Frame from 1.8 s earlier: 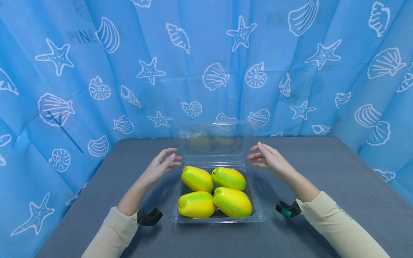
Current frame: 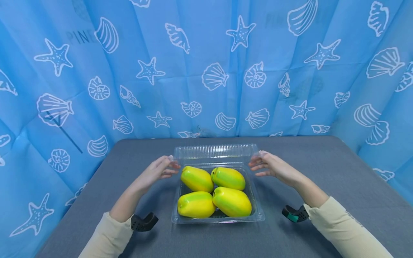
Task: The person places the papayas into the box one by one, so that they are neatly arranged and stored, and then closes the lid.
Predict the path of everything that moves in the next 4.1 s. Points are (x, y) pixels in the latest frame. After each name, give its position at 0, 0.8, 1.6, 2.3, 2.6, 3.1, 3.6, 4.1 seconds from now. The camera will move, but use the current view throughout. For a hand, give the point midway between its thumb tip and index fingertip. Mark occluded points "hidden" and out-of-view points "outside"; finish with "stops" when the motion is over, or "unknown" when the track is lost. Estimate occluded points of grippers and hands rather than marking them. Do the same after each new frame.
clear plastic clamshell box lid: (216, 155) (216, 164) (216, 171) (217, 179) (217, 182) (217, 186) stops
left hand: (179, 161) (178, 167) (177, 173) (178, 181) (179, 183) (179, 184) (178, 189) (178, 196)
right hand: (258, 156) (260, 163) (261, 170) (262, 179) (261, 184) (262, 188) (262, 190) (262, 192)

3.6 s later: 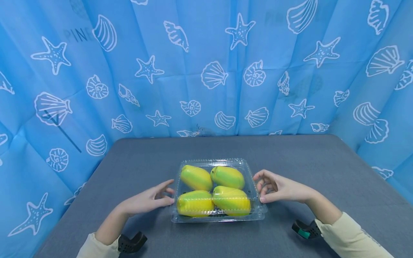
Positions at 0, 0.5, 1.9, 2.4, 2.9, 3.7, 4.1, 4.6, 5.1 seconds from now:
left hand: (177, 188) (177, 196) (180, 213) (180, 213) (181, 213) (180, 219) stops
right hand: (262, 189) (261, 191) (263, 208) stops

